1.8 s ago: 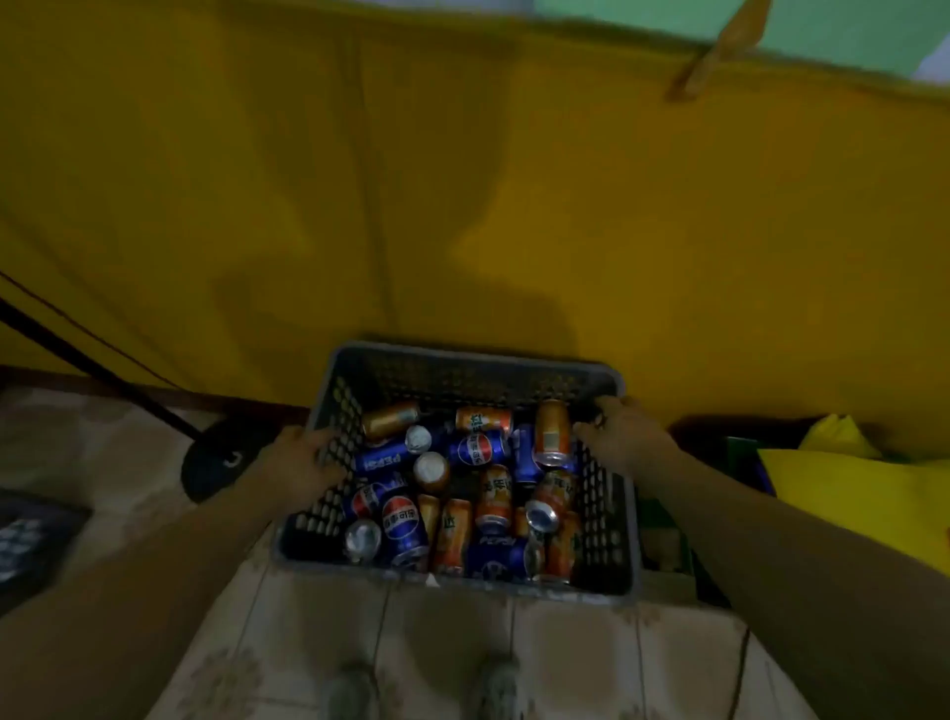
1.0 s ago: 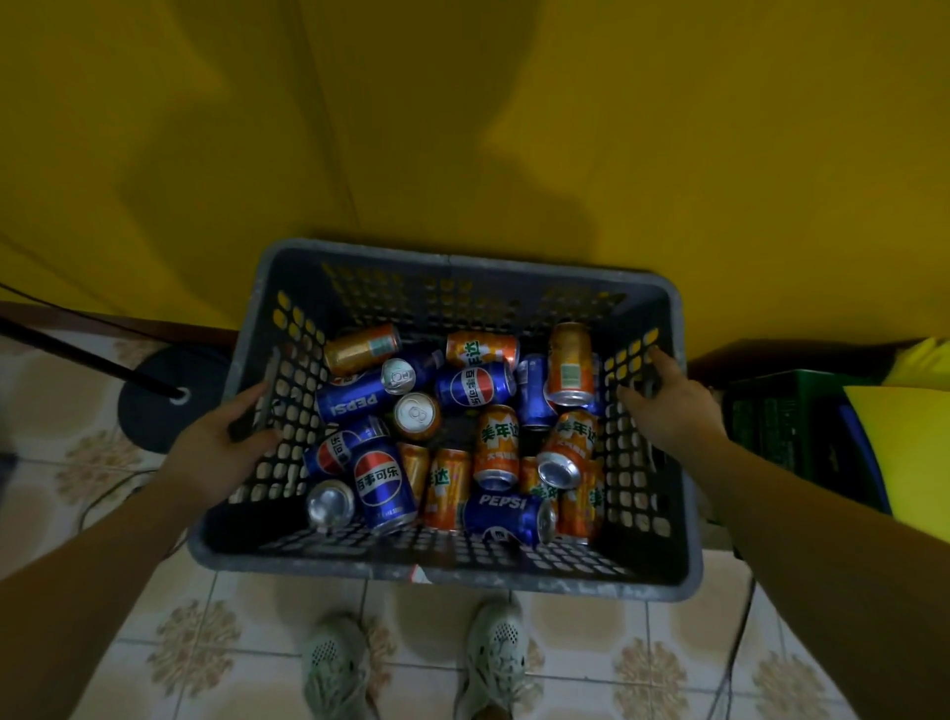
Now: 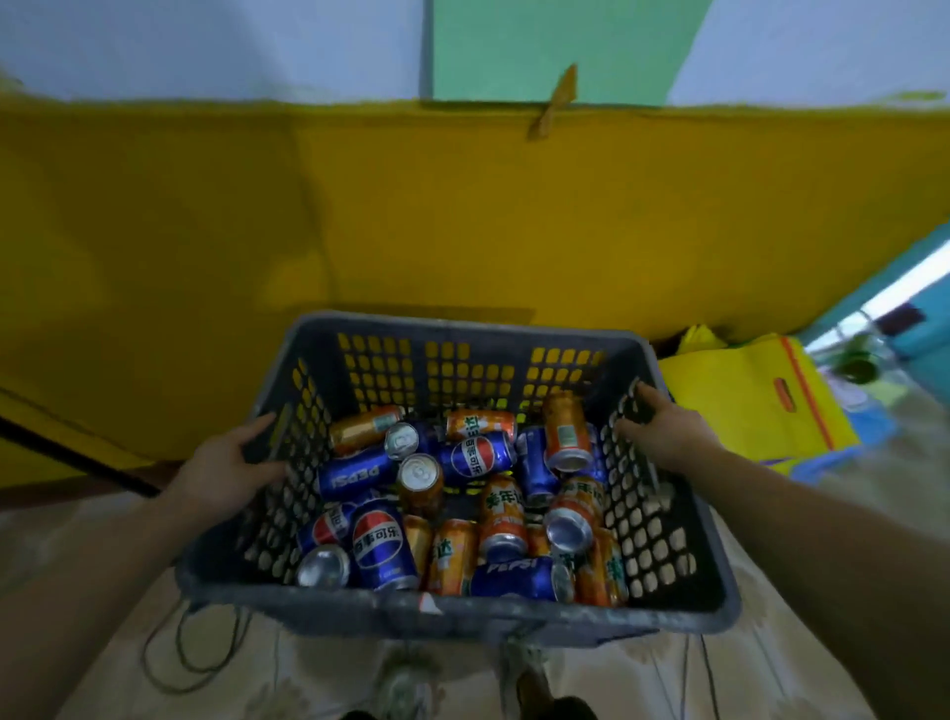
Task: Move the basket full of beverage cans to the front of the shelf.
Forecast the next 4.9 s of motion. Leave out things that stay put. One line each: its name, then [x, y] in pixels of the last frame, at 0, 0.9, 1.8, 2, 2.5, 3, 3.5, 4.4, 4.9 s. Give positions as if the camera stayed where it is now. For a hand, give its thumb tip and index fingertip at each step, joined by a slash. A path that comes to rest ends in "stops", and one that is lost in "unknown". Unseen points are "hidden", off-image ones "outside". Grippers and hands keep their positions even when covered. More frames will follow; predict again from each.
gray plastic basket: [463, 478] outside outside outside outside outside outside outside outside
orange Mirinda can: [420, 484] outside outside outside outside outside outside outside outside
blue Pepsi can: [521, 580] outside hidden hidden hidden hidden outside outside outside
orange Mirinda can: [574, 515] outside hidden hidden outside hidden outside hidden outside
orange Mirinda can: [502, 517] outside outside outside outside outside outside outside outside
orange Mirinda can: [537, 540] hidden hidden hidden hidden hidden outside outside outside
left hand: [290, 465]/[273, 411] [854, 588]/[862, 501] outside outside outside outside outside outside outside
right hand: [615, 418]/[644, 380] outside unknown

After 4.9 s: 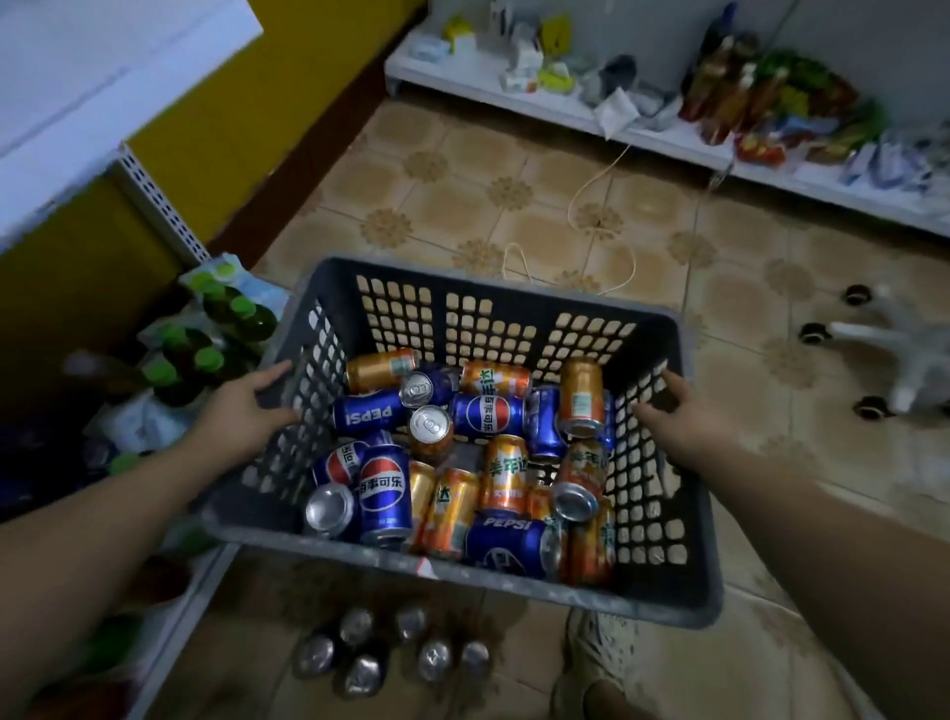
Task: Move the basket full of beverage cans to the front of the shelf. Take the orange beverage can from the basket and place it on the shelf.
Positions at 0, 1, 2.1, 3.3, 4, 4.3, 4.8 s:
gray plastic basket: [472, 442] [449, 458] [273, 551] stops
orange Mirinda can: [430, 435] [429, 455] [411, 444] hidden hidden hidden hidden
blue Pepsi can: [514, 545] [482, 538] stops
orange Mirinda can: [579, 480] [528, 494] [531, 487] stops
orange Mirinda can: [503, 475] [480, 489] [481, 501] stops
orange Mirinda can: [542, 505] [514, 526] hidden hidden hidden hidden hidden
left hand: [297, 412]/[285, 362] [348, 455]/[335, 414] [419, 481]/[402, 436] unknown
right hand: [634, 400]/[669, 366] [569, 459]/[598, 431] [409, 451]/[427, 412] unknown

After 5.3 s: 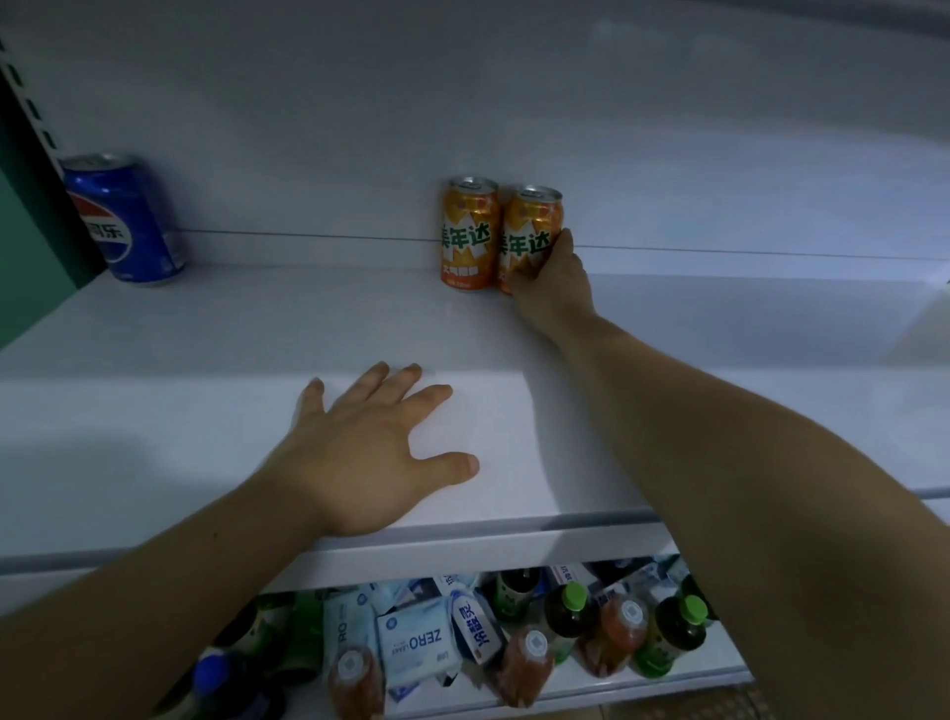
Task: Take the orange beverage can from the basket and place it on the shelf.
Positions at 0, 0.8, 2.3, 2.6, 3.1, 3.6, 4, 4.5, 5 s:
blue Pepsi can: outside outside outside outside outside outside outside [365, 427] [177, 301]
left hand: [476, 456]/[449, 371] [509, 470]/[478, 386] outside outside outside outside [749, 615]/[692, 471] [142, 478]/[135, 403] [141, 478]/[130, 393]
right hand: [508, 267]/[542, 243] [693, 386]/[732, 330] outside outside outside outside [943, 516]/outside [344, 391]/[416, 299] [170, 313]/[223, 227]

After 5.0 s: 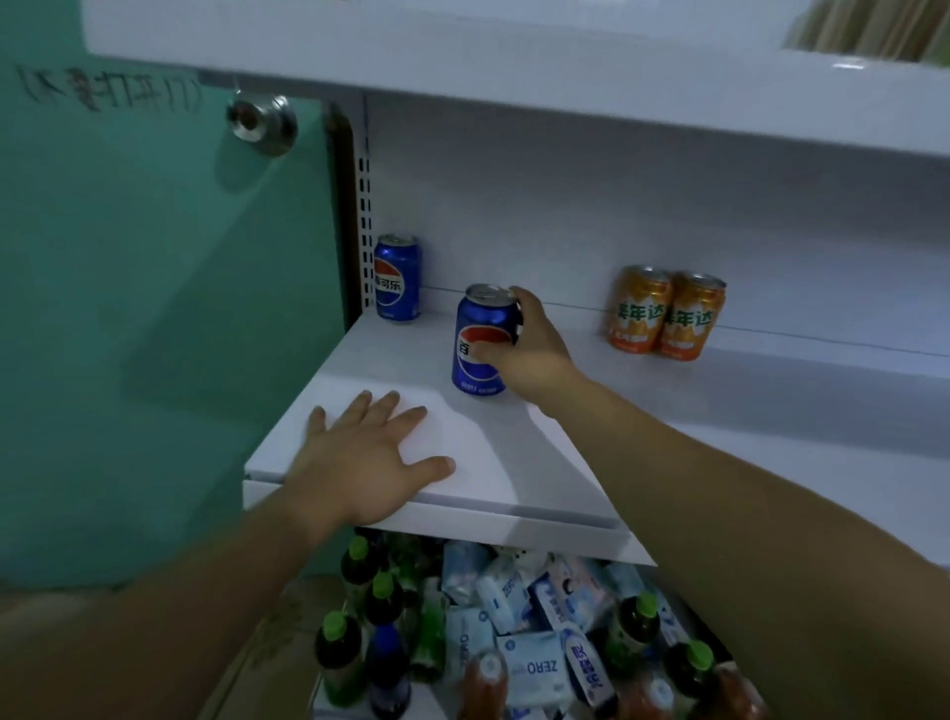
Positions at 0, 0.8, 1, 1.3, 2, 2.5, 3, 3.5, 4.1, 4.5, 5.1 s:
blue Pepsi can: [484, 340] [445, 288] stops
orange Mirinda can: outside outside outside outside outside outside outside outside outside outside [752, 390]
left hand: [450, 454]/[423, 397] [444, 451]/[422, 388] [449, 453]/[423, 393] [449, 454]/[422, 399] outside outside outside outside outside [949, 600]/[888, 505] [677, 491]/[635, 426]
right hand: [468, 347]/[498, 293] [433, 286]/[462, 255] [435, 285]/[473, 258] [525, 339]/[556, 311] outside outside outside outside outside outside [759, 381]/[796, 342]

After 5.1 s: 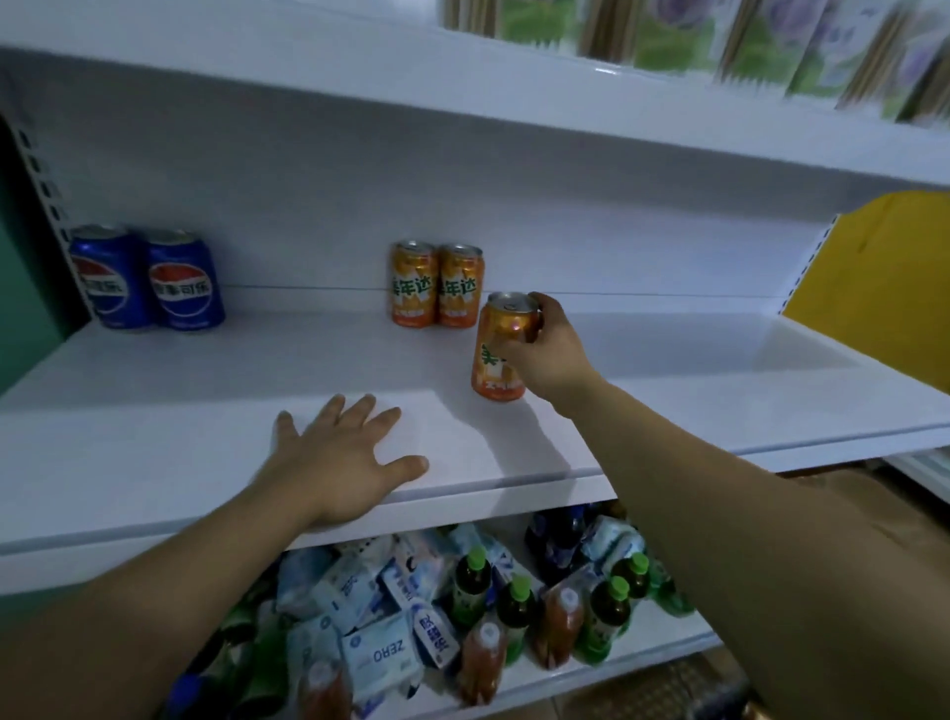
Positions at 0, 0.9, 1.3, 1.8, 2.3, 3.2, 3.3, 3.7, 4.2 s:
orange Mirinda can: [505, 346] [506, 291] stops
orange Mirinda can: outside outside outside outside outside outside outside outside [731, 487]
left hand: [425, 454]/[398, 399] [429, 454]/[401, 395] [426, 453]/[396, 401] outside outside outside outside outside [625, 512]/[591, 428]
right hand: [493, 337]/[525, 297] [501, 300]/[517, 292] [593, 362]/[628, 338] outside outside outside outside outside [712, 440]/[738, 414]

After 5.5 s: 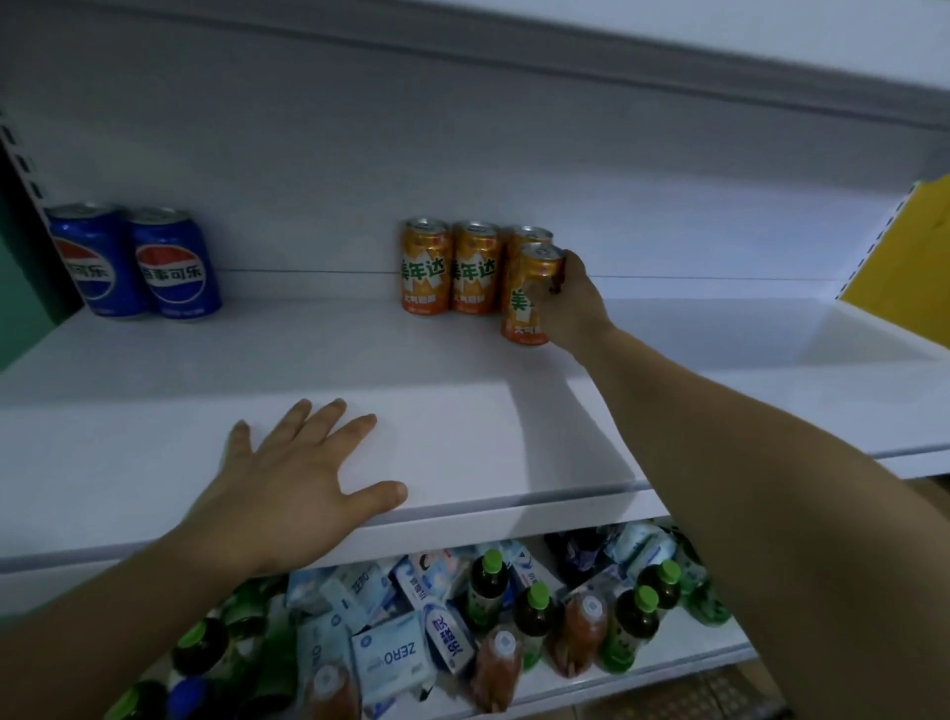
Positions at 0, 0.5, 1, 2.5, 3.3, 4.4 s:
orange Mirinda can: [531, 294] [571, 286] [573, 277] [654, 322] hidden hidden
left hand: [397, 483]/[375, 398] [399, 481]/[376, 397] [401, 483]/[381, 406] outside/[833, 616] outside outside
right hand: [534, 280]/[547, 264] [578, 274]/[591, 257] [572, 281]/[596, 242] outside outside outside

